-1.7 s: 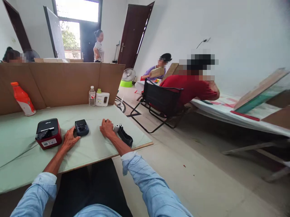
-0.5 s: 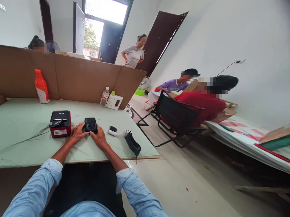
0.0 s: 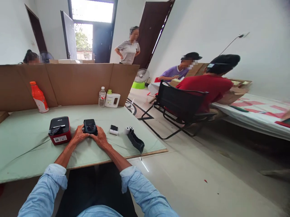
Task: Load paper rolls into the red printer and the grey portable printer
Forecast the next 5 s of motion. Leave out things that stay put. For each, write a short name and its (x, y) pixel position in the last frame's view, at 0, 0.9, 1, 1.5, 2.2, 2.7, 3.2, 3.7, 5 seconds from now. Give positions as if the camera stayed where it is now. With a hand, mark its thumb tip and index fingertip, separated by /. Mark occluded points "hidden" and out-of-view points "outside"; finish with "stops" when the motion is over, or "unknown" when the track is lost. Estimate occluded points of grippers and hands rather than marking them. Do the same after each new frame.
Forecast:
left hand: (89, 134)/(87, 127) (84, 128)/(85, 127) (82, 128)/(84, 128) (82, 130)/(83, 131) (84, 126)/(85, 122) (84, 128)/(85, 122) (84, 128)/(84, 121) (84, 126)/(84, 121) (86, 129)/(89, 125)

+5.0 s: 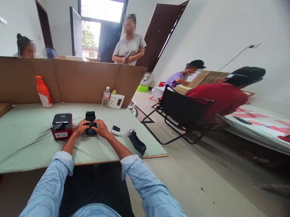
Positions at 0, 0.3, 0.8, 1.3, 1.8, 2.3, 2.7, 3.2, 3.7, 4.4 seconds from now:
grey portable printer: (91, 125) (91, 125) (94, 123) (99, 120) stops
small white roll with short black end: (116, 130) (116, 130) (116, 130) (114, 127) (120, 124) (120, 120) (105, 127) (97, 131) (98, 132) (96, 133)
small black printed paper roll: (91, 124) (91, 123) (93, 123) (97, 117) (114, 133) (119, 134) stops
left hand: (88, 127)/(91, 123) (90, 126)/(90, 123) (89, 126)/(93, 123) (93, 121)/(97, 118) (106, 132)/(112, 133) (105, 131)/(109, 127) (100, 129)/(99, 123) (94, 132)/(94, 128) (98, 138)/(100, 132) (94, 136)/(95, 137)
right hand: (92, 127)/(91, 124) (93, 123)/(92, 123) (97, 122)/(96, 120) (111, 127)/(116, 126) (118, 123)/(119, 125) (116, 119)/(118, 121) (102, 125)/(103, 127) (99, 128)/(100, 130) (97, 128)/(99, 130) (98, 133)/(97, 134)

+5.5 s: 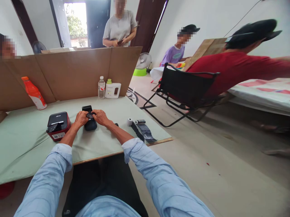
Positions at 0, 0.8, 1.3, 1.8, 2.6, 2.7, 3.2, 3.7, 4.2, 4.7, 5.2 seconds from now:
left hand: (88, 117)/(89, 118) (87, 118)/(88, 120) (82, 113)/(81, 106) (84, 115)/(85, 112) (89, 129)/(86, 117) (89, 129)/(86, 117) (88, 129)/(86, 118) (88, 130)/(84, 118) (89, 130)/(87, 119) (89, 130)/(89, 119) (90, 130)/(92, 118)
right hand: (94, 115)/(90, 114) (90, 116)/(88, 116) (90, 123)/(89, 123) (88, 121)/(87, 122) (92, 130)/(91, 115) (92, 130)/(91, 116) (91, 129)/(92, 117) (91, 130)/(92, 118) (92, 130)/(91, 119) (92, 130)/(90, 121) (93, 130)/(93, 119)

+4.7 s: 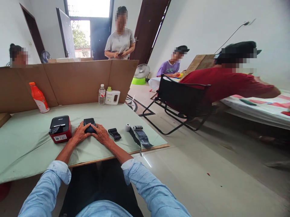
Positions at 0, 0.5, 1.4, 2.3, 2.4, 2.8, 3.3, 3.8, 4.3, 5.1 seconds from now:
grey portable printer: (90, 125) (91, 125) (95, 121) (109, 118) stops
red printer with black lid: (60, 129) (60, 129) (60, 129) (60, 129) (60, 129) (60, 129) (62, 131) (67, 130) (90, 127) (89, 126)
left hand: (89, 133)/(90, 123) (90, 134)/(93, 123) (95, 130)/(90, 113) (106, 118)/(106, 111) (102, 117)/(102, 111) (63, 125)/(63, 119) (60, 140)/(55, 133) (68, 138)/(64, 131) (87, 136)/(82, 125) (84, 135)/(83, 128)
right hand: (93, 134)/(91, 125) (93, 134)/(93, 124) (99, 129)/(98, 120) (120, 115)/(118, 111) (121, 116)/(117, 113) (113, 134)/(113, 129) (97, 133)/(98, 126) (70, 138)/(70, 126) (92, 135)/(96, 123) (91, 134)/(96, 123)

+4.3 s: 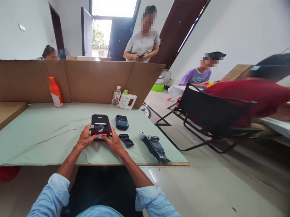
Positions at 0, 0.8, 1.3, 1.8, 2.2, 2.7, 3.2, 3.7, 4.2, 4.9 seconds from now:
red printer with black lid: (101, 127) (100, 126) (99, 125) (99, 123) (101, 115) stops
white roll with long black strip: (142, 136) (142, 136) (142, 136) (142, 136) (142, 136) (142, 136) (142, 136) (142, 136) (142, 136) (147, 129)
thin roll with black strip: hidden hidden (99, 126) (99, 126) (100, 116) (109, 108) (151, 117) (174, 127) (183, 133) (176, 132)
left hand: (97, 135)/(94, 123) (94, 133)/(94, 126) (93, 131)/(93, 126) (95, 129)/(97, 122) (99, 118)/(99, 119) (106, 115)/(104, 114) (143, 116)/(145, 117) (164, 122)/(166, 124) (172, 128)/(175, 130) (153, 131)/(155, 131)
right hand: (103, 135)/(108, 123) (102, 134)/(108, 123) (101, 133)/(107, 123) (101, 133)/(106, 122) (101, 120)/(100, 120) (114, 102)/(114, 103) (179, 129)/(177, 130) (193, 144)/(189, 145) (188, 142)/(188, 139) (175, 136)/(170, 138)

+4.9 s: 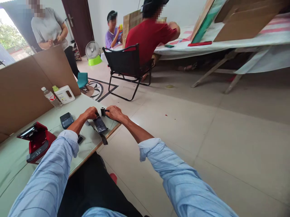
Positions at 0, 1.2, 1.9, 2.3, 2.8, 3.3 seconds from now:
white roll with long black strip: (90, 121) (83, 128) (83, 127) (64, 137) (53, 154) (48, 166)
thin roll with grey printed strip: (97, 119) (85, 122) (86, 127) stops
thin roll with black strip: (103, 112) (85, 120) (87, 122) (80, 129) (67, 141) (67, 141)
left hand: (95, 118)/(97, 117) (84, 126)/(84, 127) (78, 133)/(81, 128) (62, 144)/(63, 138) (44, 165)/(48, 155) (36, 183)/(43, 159)
right hand: (107, 113)/(106, 116) (89, 122)/(87, 122) (91, 122)/(88, 119) (63, 145)/(64, 139) (48, 161)/(53, 159) (40, 171)/(46, 170)

